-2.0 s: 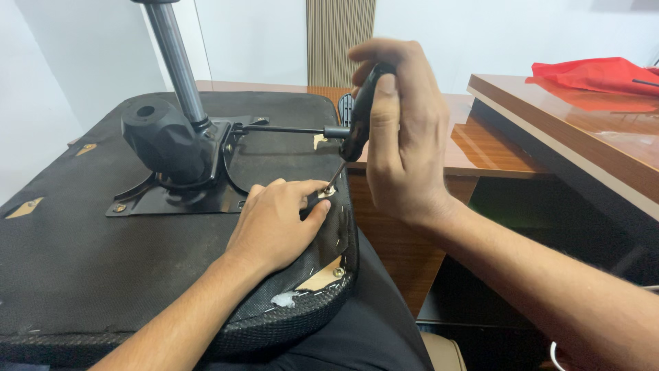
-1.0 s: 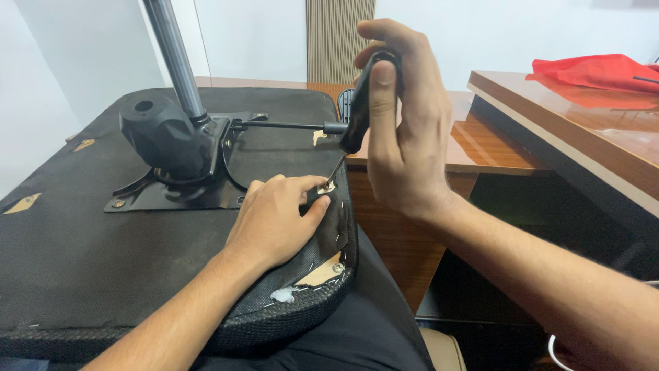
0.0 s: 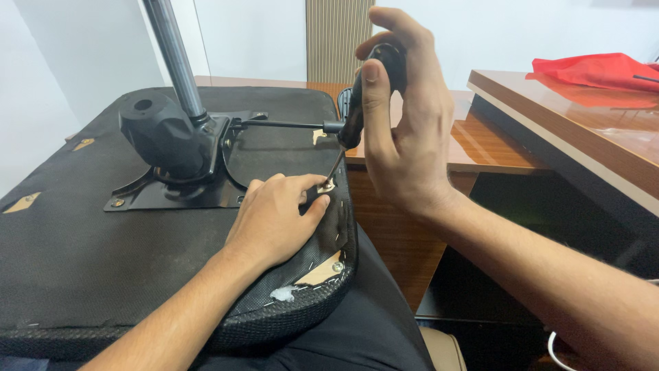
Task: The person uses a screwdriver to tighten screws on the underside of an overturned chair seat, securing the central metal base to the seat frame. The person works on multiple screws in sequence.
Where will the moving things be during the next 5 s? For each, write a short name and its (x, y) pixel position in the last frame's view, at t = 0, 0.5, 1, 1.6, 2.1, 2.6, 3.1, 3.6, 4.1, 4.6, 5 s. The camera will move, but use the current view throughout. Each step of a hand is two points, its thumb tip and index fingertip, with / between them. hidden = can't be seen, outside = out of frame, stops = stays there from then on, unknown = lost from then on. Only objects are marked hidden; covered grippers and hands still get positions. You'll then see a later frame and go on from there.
black-handled screwdriver: (355, 116) (355, 123) (355, 117) (353, 125) (363, 117) (365, 122) (362, 118) (365, 122) (363, 118) (370, 119) (365, 119)
right hand: (372, 73)/(378, 36) (371, 77)/(371, 81) (376, 69)/(368, 58) (363, 78)/(362, 68) (389, 71)/(378, 52) (382, 68)/(374, 72) (382, 70)/(385, 47) (385, 69)/(371, 79) (378, 68)/(380, 47) (410, 63)/(380, 65) (381, 64)/(374, 69)

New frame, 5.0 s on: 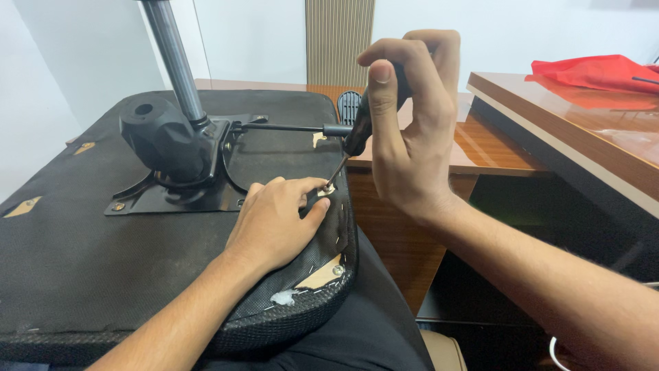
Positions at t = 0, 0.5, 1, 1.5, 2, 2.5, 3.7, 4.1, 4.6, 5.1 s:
right hand: (378, 70)/(372, 74) (382, 74)/(370, 51) (392, 68)/(370, 63) (372, 68)/(370, 37) (406, 68)/(386, 60) (380, 69)/(372, 58) (389, 74)/(375, 75) (386, 74)/(383, 58) (407, 76)/(378, 74) (391, 72)/(370, 60)

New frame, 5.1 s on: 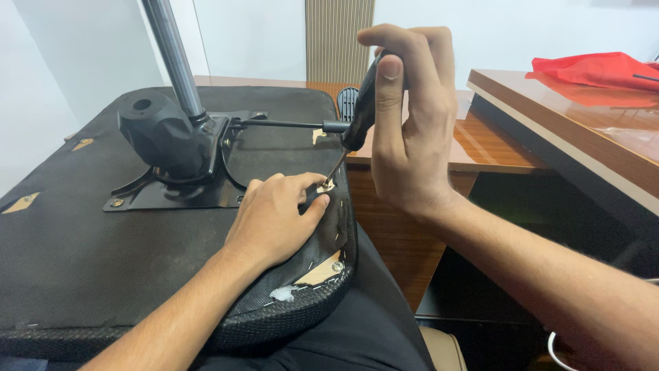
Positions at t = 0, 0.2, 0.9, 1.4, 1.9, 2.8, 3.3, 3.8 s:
black-handled screwdriver: (362, 117) (363, 117) (369, 120) (359, 118) (372, 118) (401, 232) (392, 243) (393, 236)
left hand: (324, 198)/(324, 185) (324, 199)/(325, 186) (324, 199)/(325, 184) (325, 198)/(324, 185) (324, 199)/(323, 184) (324, 199)/(323, 181) (324, 198)/(321, 183) (308, 192)/(316, 158)
right hand: (391, 65)/(370, 54) (394, 62)/(378, 43) (390, 62)/(383, 74) (376, 63)/(370, 43) (411, 66)/(389, 48) (327, 181)/(334, 169) (325, 189)/(336, 182) (324, 185)/(335, 179)

